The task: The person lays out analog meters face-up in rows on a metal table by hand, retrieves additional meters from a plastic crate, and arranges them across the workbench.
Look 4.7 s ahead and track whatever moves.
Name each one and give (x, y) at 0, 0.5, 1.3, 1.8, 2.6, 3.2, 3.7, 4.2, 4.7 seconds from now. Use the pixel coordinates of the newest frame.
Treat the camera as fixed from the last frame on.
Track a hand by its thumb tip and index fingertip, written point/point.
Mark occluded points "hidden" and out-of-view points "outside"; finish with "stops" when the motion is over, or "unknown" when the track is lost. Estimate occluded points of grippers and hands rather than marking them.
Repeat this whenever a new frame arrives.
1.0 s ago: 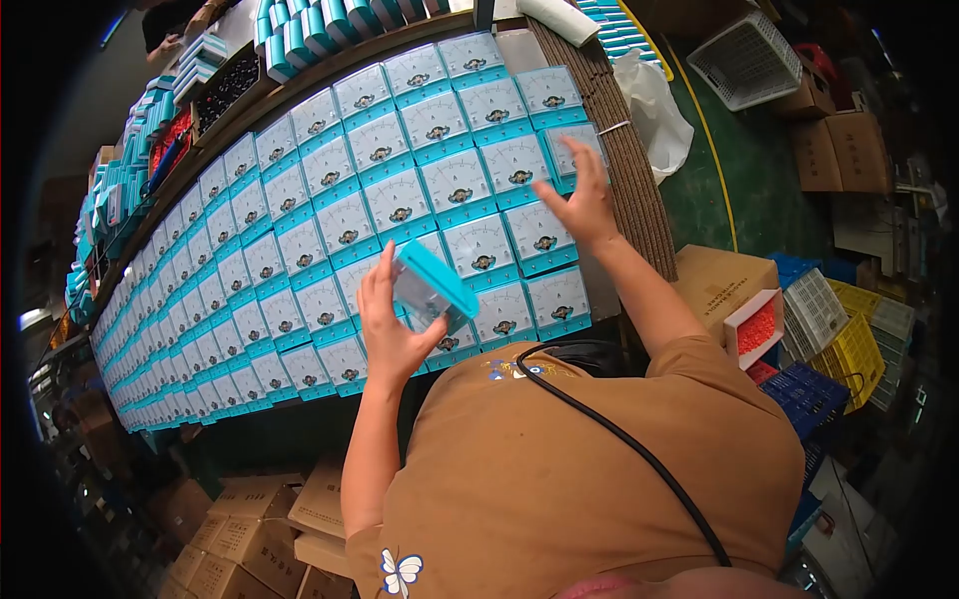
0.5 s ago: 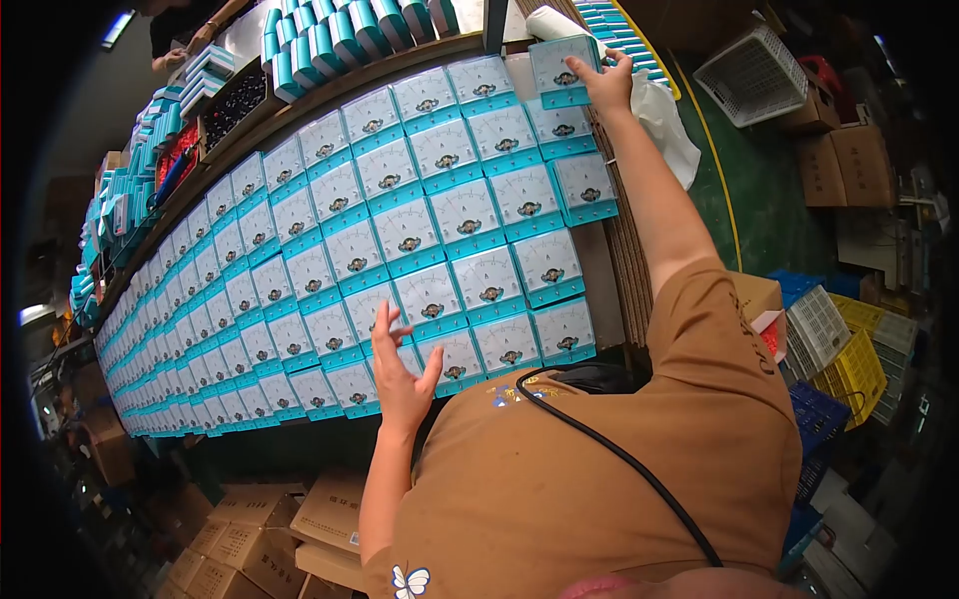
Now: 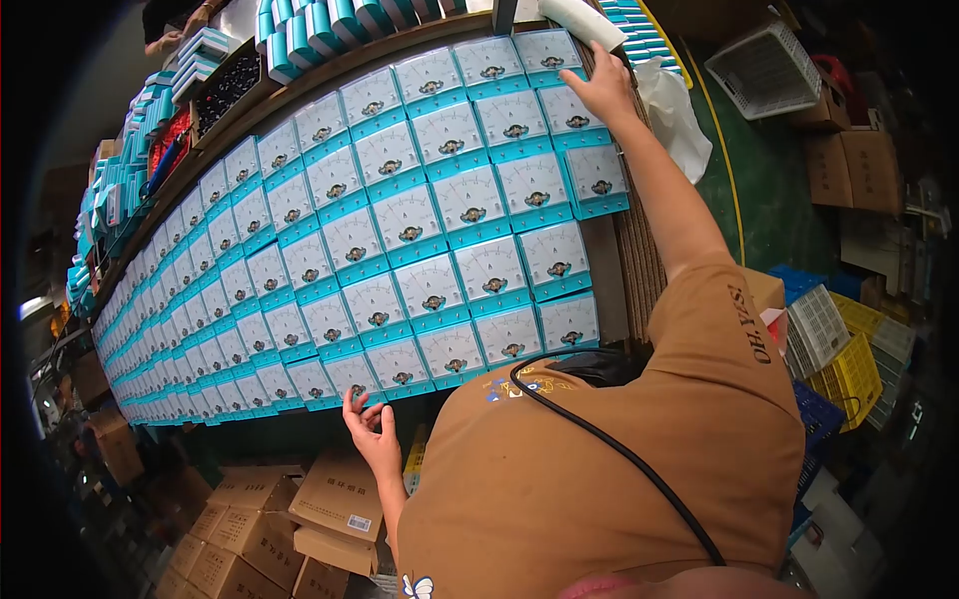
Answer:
teal analog meter: (595, 178) (597, 188) (575, 186) stops
left hand: (386, 408)/(350, 390) (393, 419)/(360, 403) (418, 436)/(396, 427) (439, 464)/(416, 451) (433, 465)/(413, 452) (435, 491)/(411, 471) (427, 475)/(416, 468) (324, 440)/(311, 416) (294, 375)/(263, 354)
right hand: (559, 75)/(594, 43) (576, 206)/(625, 167) (555, 128)/(560, 96) (553, 129)/(561, 96) (555, 129)/(562, 96) (554, 128)/(561, 96) (559, 124)/(584, 91) (379, 265)/(362, 225) (353, 285)/(333, 253)

